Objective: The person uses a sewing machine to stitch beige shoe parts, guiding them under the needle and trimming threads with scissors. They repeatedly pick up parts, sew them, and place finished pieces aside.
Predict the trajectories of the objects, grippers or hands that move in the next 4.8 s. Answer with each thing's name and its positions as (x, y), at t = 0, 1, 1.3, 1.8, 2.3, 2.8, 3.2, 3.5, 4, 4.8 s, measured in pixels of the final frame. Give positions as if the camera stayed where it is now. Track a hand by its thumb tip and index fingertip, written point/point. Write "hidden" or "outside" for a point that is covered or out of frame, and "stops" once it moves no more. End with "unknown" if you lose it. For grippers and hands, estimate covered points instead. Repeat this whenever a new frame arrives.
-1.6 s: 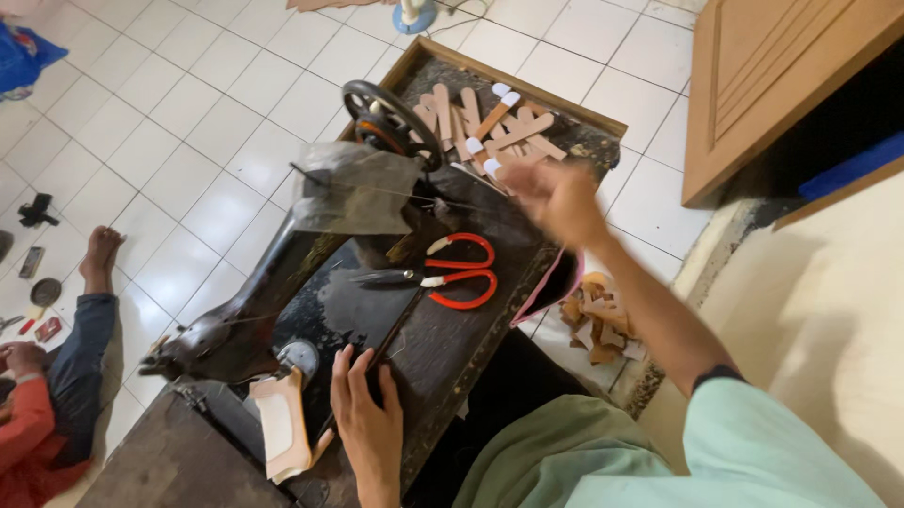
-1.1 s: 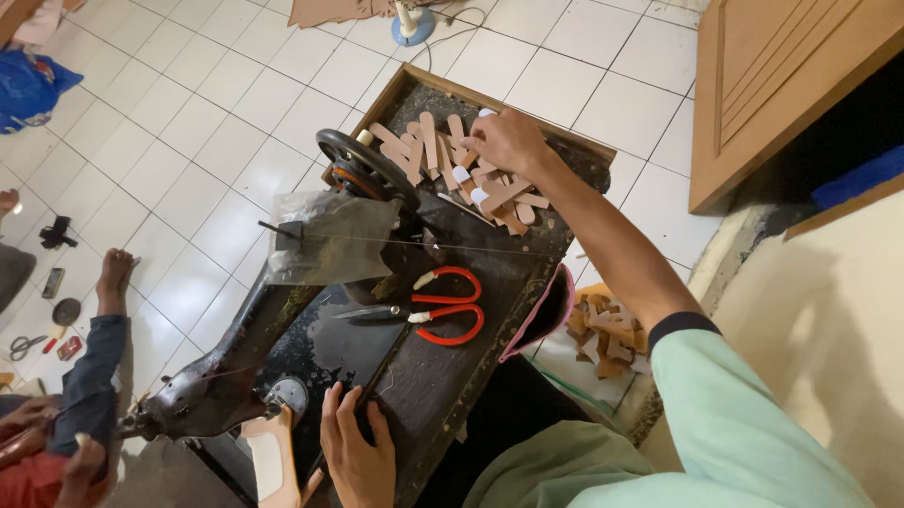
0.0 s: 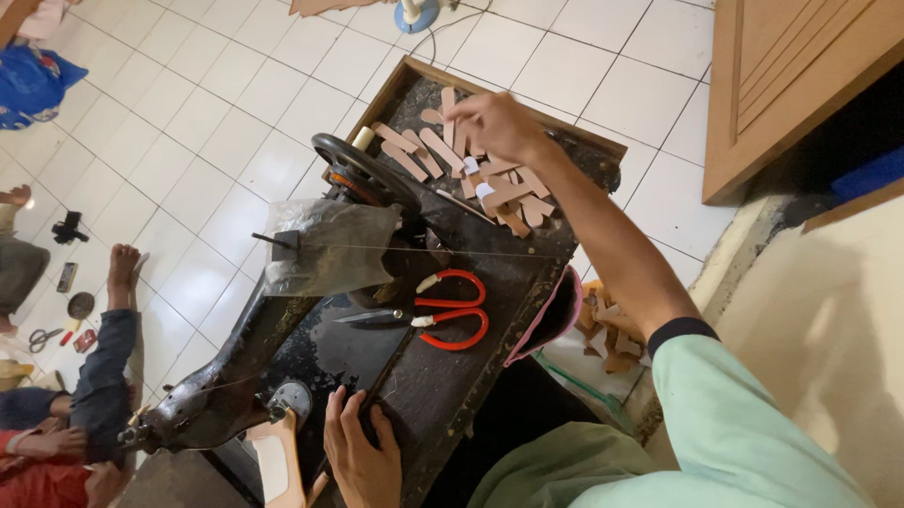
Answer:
right hand: (464, 122)/(450, 129) (511, 185)/(507, 173) (480, 184)/(486, 167) (493, 179)/(490, 156) (486, 156)/(490, 148) (510, 123)/(524, 122) (512, 91)/(524, 90) (535, 173)/(540, 158) (513, 136)/(515, 132) (500, 154)/(497, 147)

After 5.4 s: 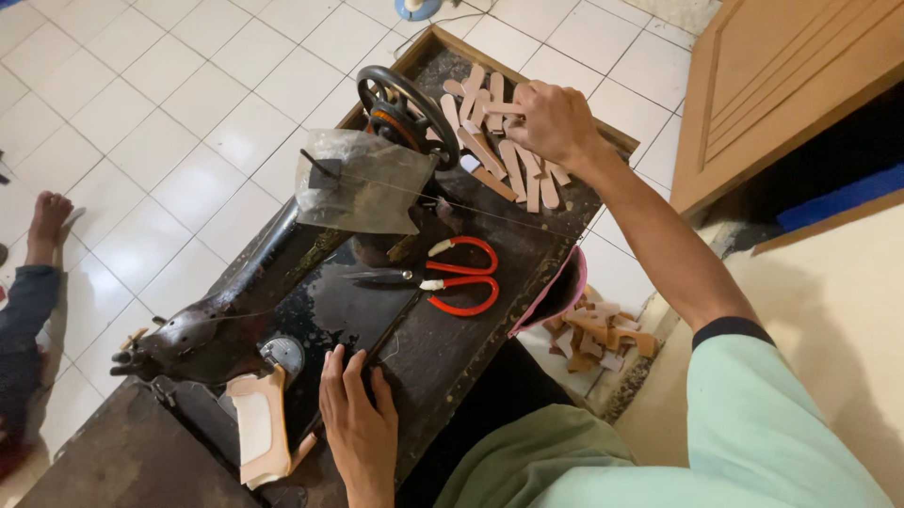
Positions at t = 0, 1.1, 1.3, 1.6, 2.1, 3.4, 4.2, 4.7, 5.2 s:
beige shoe upper with white lining: (260, 428) (260, 428) (260, 428) (260, 428) (260, 428) (260, 428) (260, 428) (232, 386) (240, 388)
tan strap with white tip: hidden hidden hidden hidden hidden (348, 353) (379, 413) (385, 384) (385, 384)
tan strap with white tip: hidden hidden hidden hidden hidden hidden (359, 345) (339, 328) (288, 359)
tan strap with white tip: hidden (525, 169) (525, 169) (534, 140) (542, 184) stops
left hand: (374, 370)/(356, 353) (374, 369)/(357, 355) (373, 369)/(356, 355) (373, 370)/(358, 354) (373, 369)/(356, 352) (355, 372)/(344, 363) (360, 389)/(357, 386) (278, 395)/(258, 381) (287, 401)/(272, 390)
right hand: (512, 129)/(521, 126) (565, 131)/(569, 128) (572, 158)/(576, 147) (562, 98)/(558, 104) (507, 111)/(489, 110) (388, 375)/(385, 348) (373, 348)/(367, 335) (338, 329)/(331, 317) (290, 353)/(293, 339)

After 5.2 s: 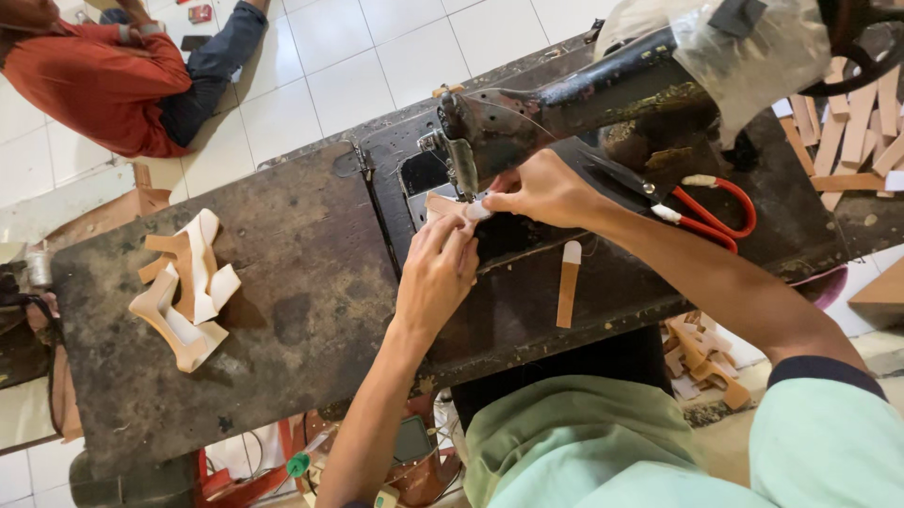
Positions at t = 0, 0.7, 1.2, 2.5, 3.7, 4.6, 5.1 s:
beige shoe upper with white lining: (441, 209) (439, 206) (436, 199) (431, 196) (503, 235) (485, 192) (428, 146)
left hand: (473, 244)/(469, 228) (472, 242)/(470, 224) (472, 242)/(476, 199) (466, 237)/(457, 210) (449, 229)/(444, 202) (488, 246)/(450, 203) (456, 204)/(449, 175)
right hand: (488, 205)/(492, 193) (489, 217)/(489, 196) outside (498, 165)/(480, 115) (494, 171)/(483, 141) (498, 166)/(489, 145) (502, 154)/(493, 132)

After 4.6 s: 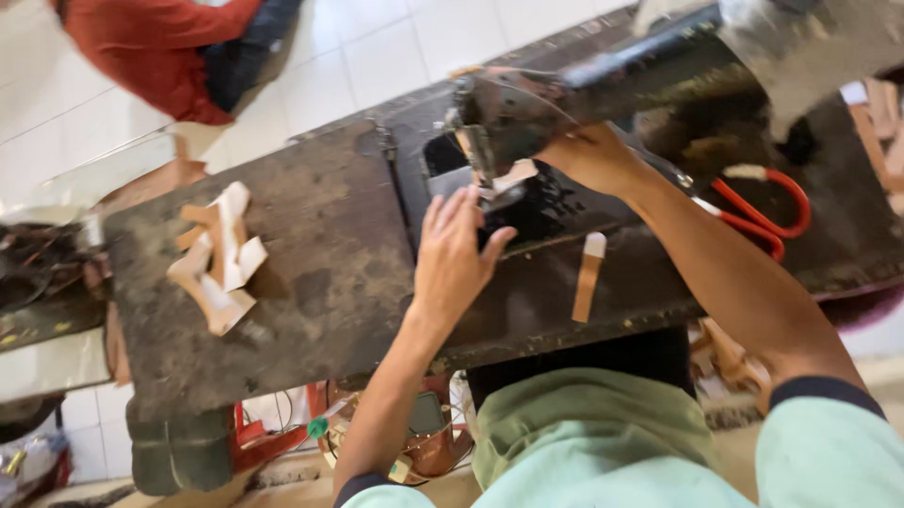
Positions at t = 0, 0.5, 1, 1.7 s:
beige shoe upper with white lining: (511, 175) (454, 125) (456, 126) (455, 136)
left hand: (509, 232)/(473, 186) (479, 187)/(474, 156) (477, 189)/(475, 159) (480, 191)/(477, 166)
right hand: (527, 148)/(519, 125) (532, 135)/(524, 110) (531, 130)/(524, 101) (534, 151)/(529, 138)

